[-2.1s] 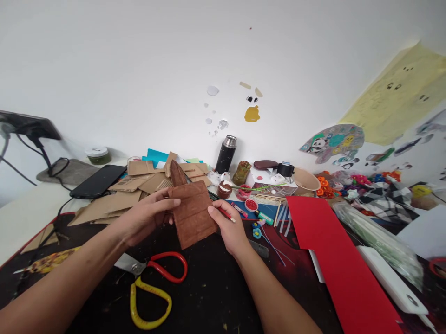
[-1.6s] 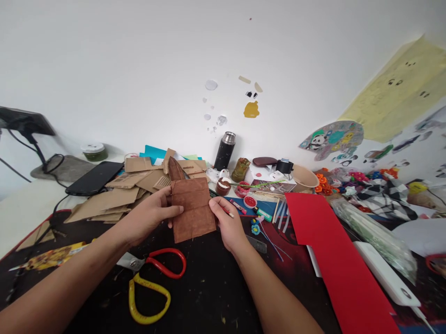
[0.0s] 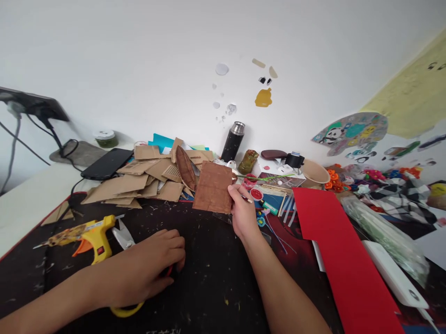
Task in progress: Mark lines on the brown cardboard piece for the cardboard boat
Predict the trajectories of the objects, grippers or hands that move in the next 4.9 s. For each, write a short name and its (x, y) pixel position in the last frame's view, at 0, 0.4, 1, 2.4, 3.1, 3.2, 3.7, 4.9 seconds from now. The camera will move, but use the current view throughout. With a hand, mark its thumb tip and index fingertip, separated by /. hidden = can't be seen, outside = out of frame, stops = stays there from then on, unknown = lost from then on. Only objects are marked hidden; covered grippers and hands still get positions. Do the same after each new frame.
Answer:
brown square cardboard piece: (213, 188) (210, 190) (191, 212) (202, 224) (202, 218) (202, 218) (201, 218) (203, 206)
scissors with red and yellow handles: (131, 255) (110, 278) (120, 254) stops
metal ruler: (265, 238) (265, 238) (265, 238) (232, 222) (218, 222) (215, 223) (215, 223) (228, 227)
red pencil: (244, 195) (241, 197) (214, 211) (244, 224) (234, 222) (231, 224) (230, 222) (239, 235)
left hand: (164, 277)/(174, 279) (156, 280)/(165, 280) (177, 224)/(183, 220) (192, 248)/(200, 240) (186, 232)/(191, 215) (185, 234)/(192, 218) (193, 244)/(197, 216) (205, 238)/(212, 224)
right hand: (228, 185)/(230, 194) (225, 187)/(227, 196) (200, 206)/(203, 213) (236, 236)/(233, 225) (227, 231)/(224, 227) (222, 234)/(221, 227) (219, 232)/(218, 225) (226, 238)/(225, 235)

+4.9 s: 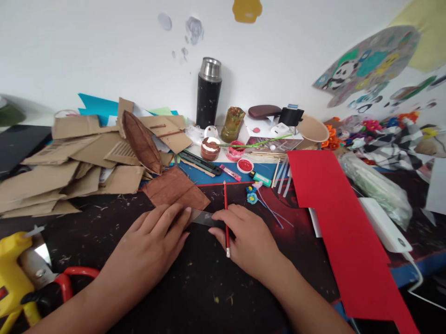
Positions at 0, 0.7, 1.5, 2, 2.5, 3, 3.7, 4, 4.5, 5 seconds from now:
metal ruler: (208, 220) (209, 237) (216, 251) (213, 246) (217, 248) (221, 252) stops
red pencil: (226, 220) (222, 235) (225, 230) (226, 203) (219, 200) (212, 216) stops
left hand: (182, 233)/(191, 212) (177, 238)/(192, 219) (172, 239)/(191, 223) (180, 235)/(189, 221) (177, 234)/(189, 224) (178, 231)/(188, 224) (178, 234)/(190, 227) stops
right hand: (210, 227)/(210, 223) (205, 249)/(204, 237) (207, 236)/(204, 233) (206, 203)/(203, 206) (203, 201)/(201, 203) (195, 235)/(198, 221) (199, 238)/(200, 226) stops

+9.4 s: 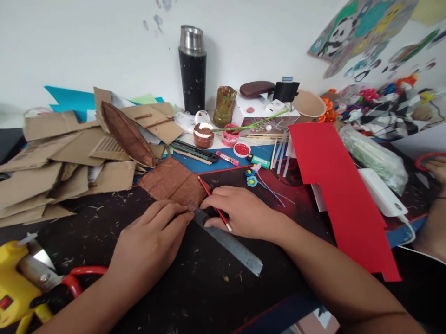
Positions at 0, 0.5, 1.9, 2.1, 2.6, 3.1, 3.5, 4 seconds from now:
brown square cardboard piece: (174, 184) (174, 184) (183, 207) (181, 204) (185, 206) (184, 207) (184, 221) (200, 228)
red pencil: (215, 204) (216, 204) (214, 213) (215, 210) (219, 202) (222, 198) (221, 199) (228, 197)
left hand: (186, 219)/(191, 218) (186, 222)/(194, 218) (177, 223)/(164, 207) (176, 227)/(167, 182) (182, 223)/(179, 179) (178, 225)/(175, 185) (182, 256)/(179, 200) (203, 262)/(216, 227)
right hand: (203, 224)/(202, 212) (200, 228)/(203, 213) (208, 226)/(207, 223) (202, 225)/(205, 219) (203, 211)/(204, 209) (206, 205)/(206, 203) (204, 208)/(207, 205) (209, 200)/(210, 201)

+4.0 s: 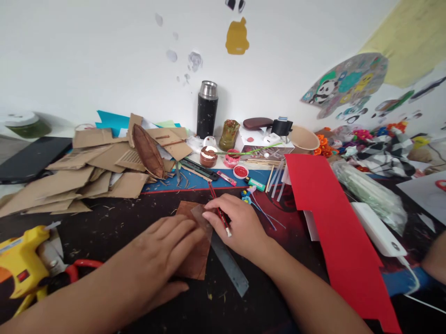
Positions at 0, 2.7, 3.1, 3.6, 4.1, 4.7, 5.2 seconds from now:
brown square cardboard piece: (192, 239) (176, 216) (173, 216) (173, 214) (176, 210) stops
metal ruler: (220, 249) hidden (198, 280) (202, 280) (199, 279) (197, 286) (198, 291)
red pencil: (220, 212) (210, 217) (211, 218) (211, 217) (207, 217) stops
right hand: (203, 211)/(204, 214) (194, 235)/(199, 225) (193, 228)/(198, 225) (193, 228)/(197, 223) (196, 231)/(197, 222) stops

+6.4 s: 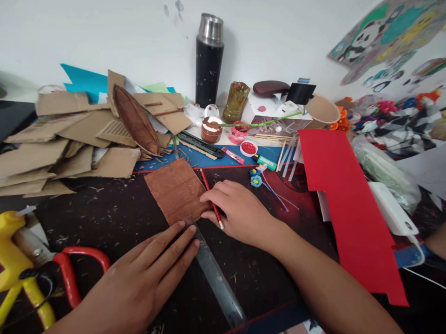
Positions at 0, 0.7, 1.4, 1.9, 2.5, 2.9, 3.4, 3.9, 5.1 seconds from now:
metal ruler: (214, 275) (214, 274) (214, 275) (214, 273) (214, 273) (214, 277) (215, 274) (220, 263) (179, 192)
red pencil: (212, 199) (212, 199) (212, 198) (212, 199) (212, 199) (212, 199) (220, 197) (221, 193) (238, 184)
left hand: (162, 270)/(199, 246) (161, 268)/(198, 244) (160, 268)/(198, 244) (160, 267)/(198, 244) (162, 267)/(198, 245) (167, 265)/(199, 244) (183, 263)/(207, 238) (183, 254)/(202, 236) (135, 211)/(141, 214)
right hand: (202, 212)/(202, 205) (201, 213)/(202, 205) (201, 214)/(202, 204) (201, 213)/(202, 205) (202, 213)/(202, 205) (201, 213)/(202, 205) (206, 198)/(204, 204) (211, 198)/(198, 196) (219, 186)/(213, 182)

